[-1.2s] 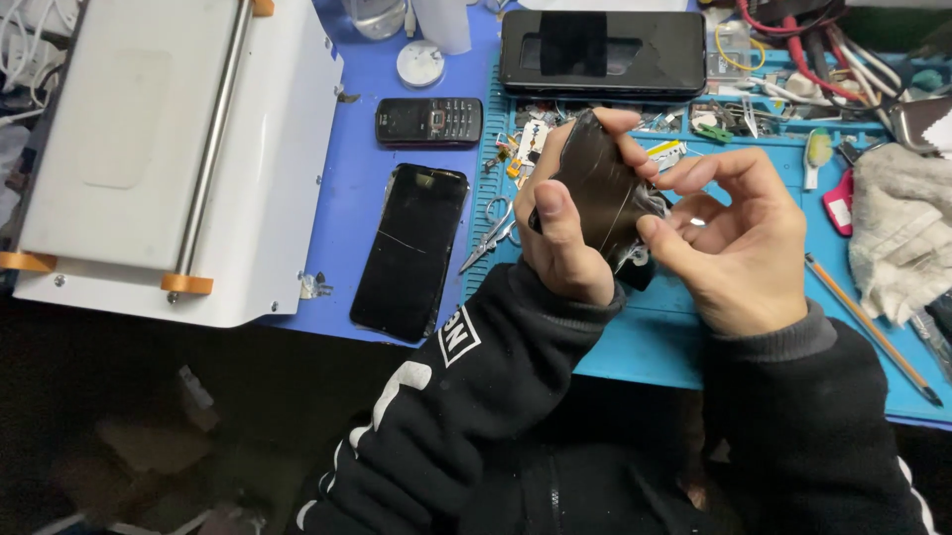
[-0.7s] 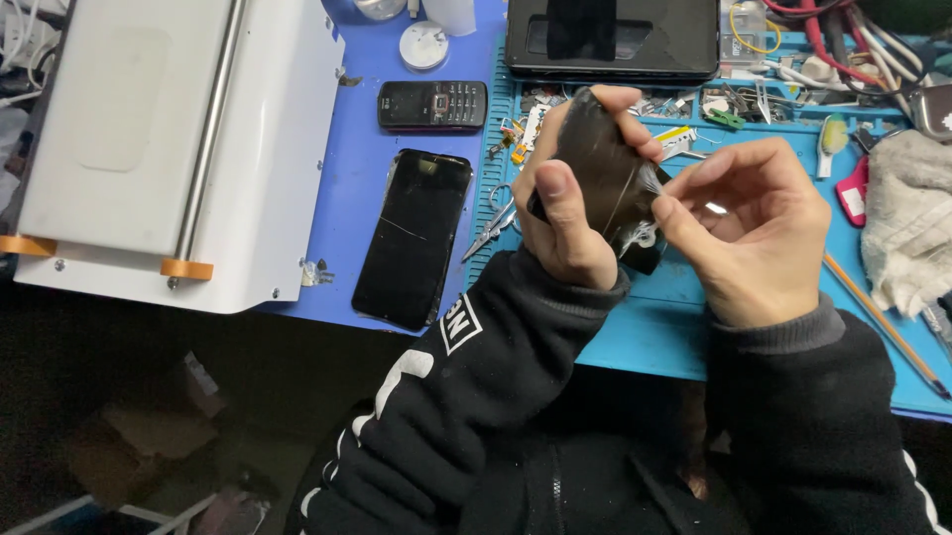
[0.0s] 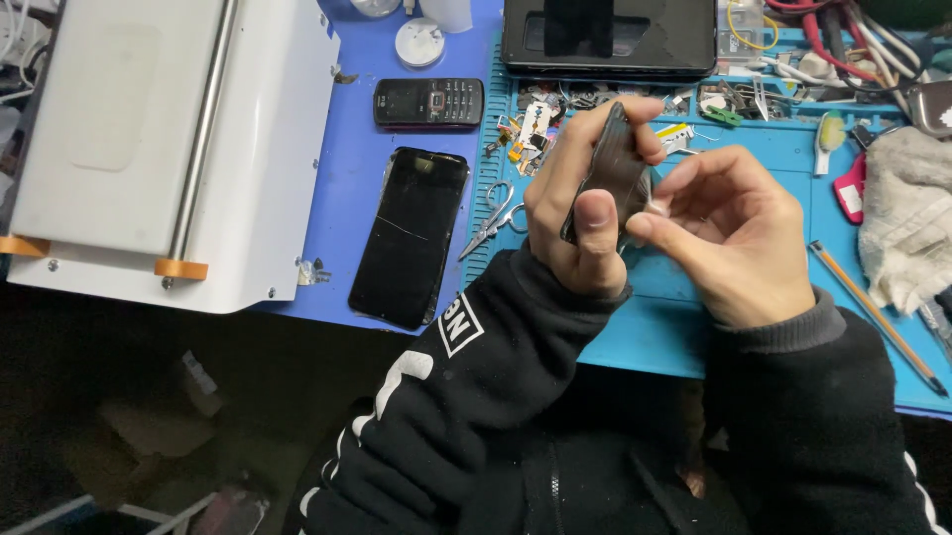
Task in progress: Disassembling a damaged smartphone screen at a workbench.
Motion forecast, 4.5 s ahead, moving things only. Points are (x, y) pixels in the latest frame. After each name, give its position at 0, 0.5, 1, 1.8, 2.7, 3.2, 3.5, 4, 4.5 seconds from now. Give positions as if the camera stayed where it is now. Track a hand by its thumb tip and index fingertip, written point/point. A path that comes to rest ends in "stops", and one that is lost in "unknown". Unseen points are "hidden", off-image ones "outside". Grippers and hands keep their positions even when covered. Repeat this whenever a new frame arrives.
dark smartphone display panel: (614, 175) (602, 175) (604, 170) (595, 173) stops
translucent stretchy adhesive film: (652, 201) (651, 201) (646, 209) (647, 204) (639, 218) (631, 200) (636, 198) (638, 197) (644, 194)
left hand: (592, 194)/(639, 113) (568, 164)/(622, 110) (581, 183)/(627, 113) (559, 152)/(618, 111) (568, 171)/(618, 111) (518, 170)/(600, 109) (521, 167)/(598, 109) (558, 174)/(604, 103) (544, 167)/(595, 102)
right hand: (640, 223)/(672, 183) (654, 213)/(693, 184) (659, 218)/(695, 199) (645, 218)/(692, 193) (661, 234)/(685, 198) (638, 221)/(682, 195) (655, 211)/(707, 194) (632, 241)/(664, 186) (643, 220)/(691, 203)

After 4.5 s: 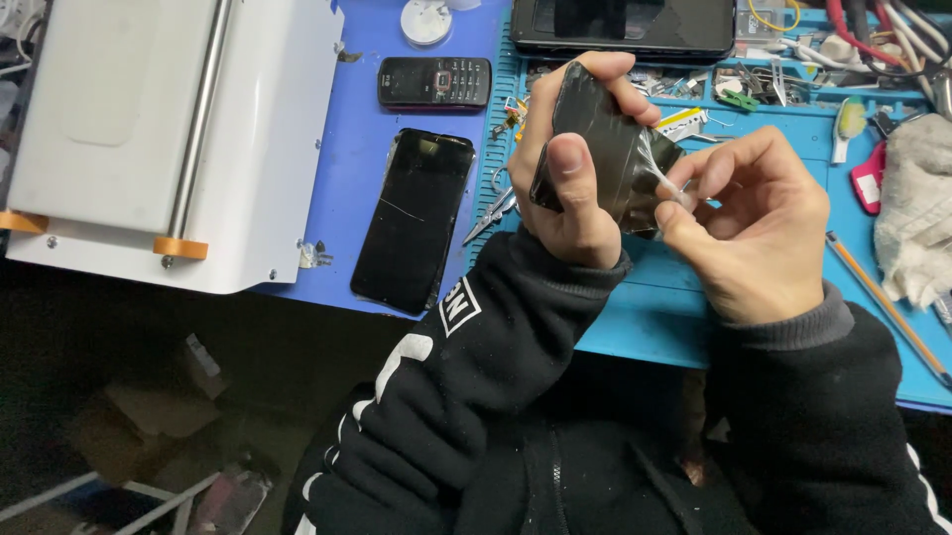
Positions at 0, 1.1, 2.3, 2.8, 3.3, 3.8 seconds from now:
translucent stretchy adhesive film: (662, 178) (653, 169) (617, 183) (644, 188) (645, 179) (630, 174)
left hand: (561, 146)/(615, 78) (566, 148)/(614, 71) (569, 160)/(601, 67) (610, 179)/(620, 73) (569, 141)/(590, 63) (556, 134)/(577, 64)
right hand: (661, 206)/(712, 189) (645, 223)/(693, 176) (657, 216)/(689, 172) (657, 211)/(674, 201) (673, 198)/(687, 180) (766, 201)/(776, 186)

